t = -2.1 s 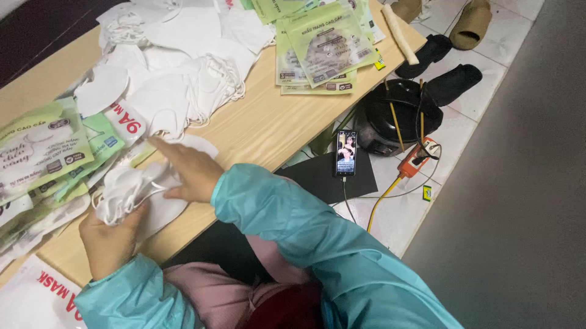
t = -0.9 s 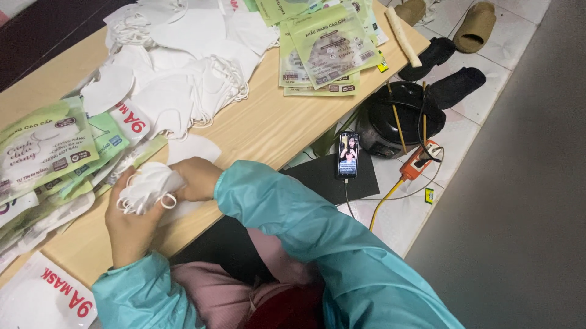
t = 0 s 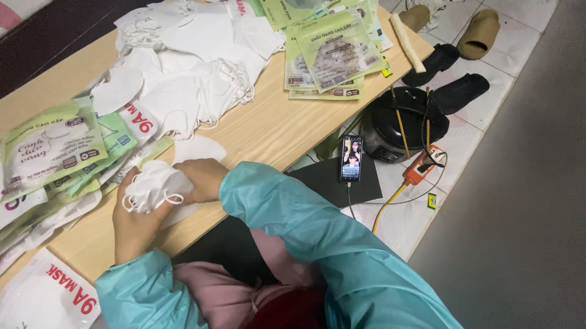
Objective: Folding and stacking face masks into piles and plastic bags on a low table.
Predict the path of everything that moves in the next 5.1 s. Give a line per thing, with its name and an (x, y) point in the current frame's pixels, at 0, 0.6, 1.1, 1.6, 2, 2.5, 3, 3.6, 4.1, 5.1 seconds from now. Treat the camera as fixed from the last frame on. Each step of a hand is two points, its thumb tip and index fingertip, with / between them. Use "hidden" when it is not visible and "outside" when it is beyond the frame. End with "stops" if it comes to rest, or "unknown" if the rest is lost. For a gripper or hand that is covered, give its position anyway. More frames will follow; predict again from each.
thick stack of white face masks: (157, 187) (165, 190) (160, 187) (99, 191) (102, 188) (105, 184) (106, 186) (103, 189) (98, 192) (103, 191)
left hand: (181, 197)/(136, 170) (189, 197)/(165, 181) (171, 193)/(159, 187) (73, 198)/(83, 179) (67, 195)/(83, 173) (67, 193)/(82, 169) (70, 193)/(84, 170) (69, 195)/(84, 170) (62, 198)/(77, 174) (70, 196)/(82, 174)
right hand: (179, 203)/(173, 168) (190, 190)/(182, 171) (184, 190)/(178, 167) (129, 141)/(125, 141) (137, 154)/(131, 148) (140, 155)/(134, 148) (140, 149)/(128, 146) (145, 155)/(134, 150) (132, 166)/(119, 139) (146, 152)/(134, 143)

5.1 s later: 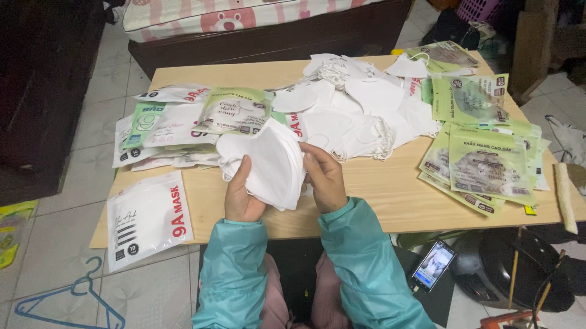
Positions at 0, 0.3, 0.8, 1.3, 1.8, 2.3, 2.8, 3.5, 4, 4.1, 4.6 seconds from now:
light green plastic mask bag: (488, 164) (488, 164) (488, 164) (488, 164) (488, 164) (488, 164) (488, 164) (488, 164) (488, 165) (489, 164) (426, 153)
left hand: (248, 155)/(258, 144) (248, 155)/(258, 144) (249, 155)/(259, 144) (248, 155)/(259, 143) (248, 154)/(259, 143) (249, 155)/(259, 143) (251, 155)/(258, 144) (263, 159)/(240, 141) (266, 162)/(243, 142) (268, 163)/(244, 143) (265, 160)/(240, 144)
right hand: (309, 156)/(302, 145) (307, 156)/(301, 145) (305, 157)/(301, 146) (304, 159)/(298, 147) (304, 156)/(302, 140) (304, 159)/(298, 147) (305, 161)/(301, 146) (395, 139)/(407, 131) (521, 184)/(525, 190) (517, 182)/(519, 191) (421, 179)/(415, 187)

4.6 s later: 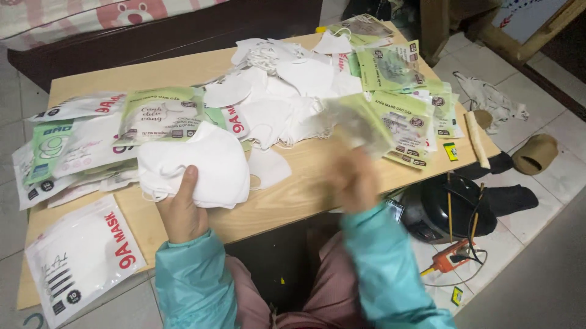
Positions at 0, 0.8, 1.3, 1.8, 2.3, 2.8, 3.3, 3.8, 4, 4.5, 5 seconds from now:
thick stack of white face masks: (195, 167) (241, 172) (239, 153) (232, 149) (286, 135) (304, 138) (299, 135) (278, 151) (250, 191) (257, 190) (250, 199)
light green plastic mask bag: (353, 126) (257, 134) (278, 135) (203, 206) (222, 195) (238, 203) (244, 195) (227, 204) (211, 209) (213, 201) (213, 201)
left hand: (195, 164)/(163, 152) (237, 162)/(216, 146) (253, 163)/(242, 156) (235, 192)/(232, 193) (239, 201)/(240, 202) (274, 207)/(251, 196) (265, 220)/(256, 203) (250, 202)/(245, 197) (247, 200)/(241, 195) (246, 202)/(239, 199) (246, 200)/(239, 201)
right hand: (355, 151)/(351, 159) (258, 173)/(262, 162) (262, 156)/(264, 145) (257, 148)/(258, 137) (302, 140)/(308, 128) (319, 141)/(325, 131) (317, 141)/(323, 131) (299, 154)/(301, 144) (266, 185)/(269, 174) (276, 187)/(279, 175) (257, 204)/(259, 181)

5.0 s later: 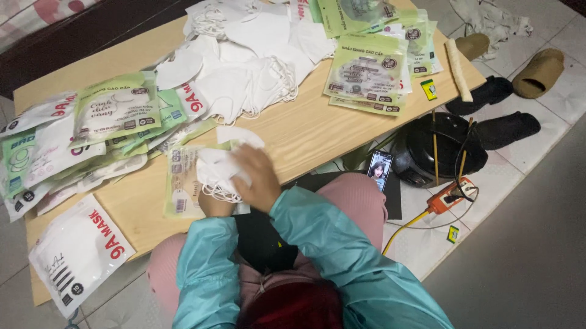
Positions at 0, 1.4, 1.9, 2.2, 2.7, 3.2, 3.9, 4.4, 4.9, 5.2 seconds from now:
thick stack of white face masks: (223, 174) (239, 171) (239, 174) (239, 173) (228, 177) (199, 179) (206, 265) (73, 266) (83, 244) (56, 252)
light green plastic mask bag: (190, 181) (178, 184) (178, 184) (182, 180) (197, 176) (203, 182) (211, 258) (73, 260) (83, 237) (57, 246)
left hand: (230, 174)/(223, 176) (211, 175)/(205, 166) (211, 176)/(205, 167) (212, 174)/(207, 165) (211, 176)/(208, 166) (235, 188)/(228, 176) (186, 266)/(156, 243) (58, 280)/(49, 292) (75, 261)/(49, 300) (105, 192)/(54, 207)
right hand: (232, 177)/(228, 154) (250, 170)/(264, 138) (247, 172)/(265, 137) (245, 165)/(244, 149) (228, 177)/(230, 161) (224, 183)/(219, 170) (223, 242)/(205, 218) (202, 183)/(200, 177) (225, 178)/(211, 170) (244, 140)/(253, 120)

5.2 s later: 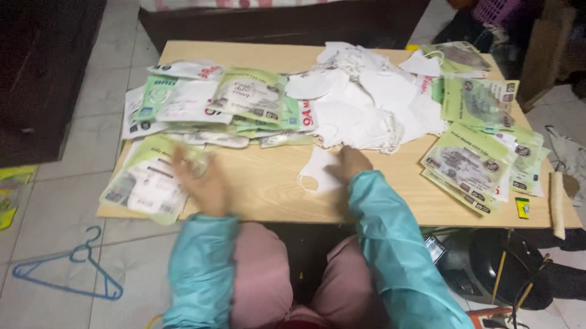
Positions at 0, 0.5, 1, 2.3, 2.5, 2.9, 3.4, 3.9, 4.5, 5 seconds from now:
white face mask: (320, 171) (313, 170) (304, 160) (305, 156) (306, 157) (305, 155) (297, 176) hidden hidden hidden
small bunch of white face masks: hidden (350, 126) (343, 127) (342, 153) (341, 153) (357, 150) stops
white face mask: hidden hidden hidden hidden hidden (352, 147) (318, 165) (311, 155) (307, 156) hidden
white face mask: hidden hidden hidden hidden hidden hidden hidden hidden (352, 156) (327, 160)
left hand: (212, 156)/(177, 150) (312, 152)/(295, 135) (293, 144)/(294, 140) (287, 135)/(288, 131) (286, 137)/(288, 130) (288, 136)/(297, 130) (312, 144)/(312, 138) (297, 137)/(305, 132) (295, 141)/(303, 136) (310, 136)/(309, 136)
right hand: (328, 168)/(341, 156) (320, 172)/(319, 166) (337, 128)/(360, 109) (360, 159)/(366, 144) (357, 164)/(363, 148) (367, 139)/(370, 134) (329, 155)/(328, 148) (367, 160)/(375, 146) (371, 147)/(374, 142) (345, 147)/(346, 143)

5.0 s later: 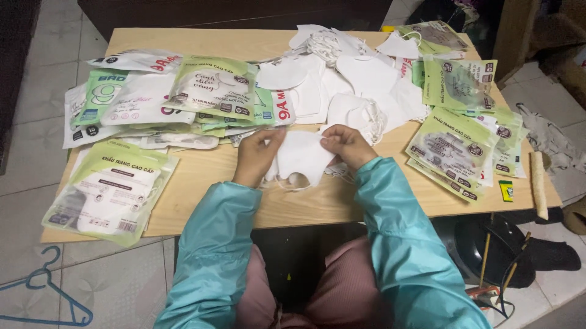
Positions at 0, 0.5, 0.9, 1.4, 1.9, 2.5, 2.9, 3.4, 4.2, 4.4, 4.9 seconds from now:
white face mask: (303, 157) (291, 154) (290, 154) (288, 154) (288, 153) (284, 151) hidden hidden hidden hidden hidden
white face mask: hidden hidden hidden hidden (334, 149) (327, 140) (299, 155) (292, 151) (289, 152) (289, 151) (280, 156)
white face mask: hidden hidden hidden hidden hidden hidden hidden hidden (333, 151) (331, 150) (315, 158)
left hand: (283, 134)/(282, 134) (268, 137)/(274, 129) (265, 138)/(279, 134) (264, 139)/(276, 134) (264, 138)/(276, 134) (267, 133)/(271, 131) (275, 140)/(278, 133) (271, 137)/(280, 132) (268, 139)/(278, 135) (269, 140)/(277, 136) (278, 132)/(278, 135)
right hand: (321, 142)/(322, 137) (349, 151)/(355, 134) (351, 144)/(356, 136) (349, 146)/(354, 134) (353, 141)/(355, 135) (353, 126)/(350, 121) (326, 138)/(327, 133) (349, 152)/(354, 138) (349, 147)/(354, 138) (344, 156)/(351, 142) (328, 151)/(327, 146)

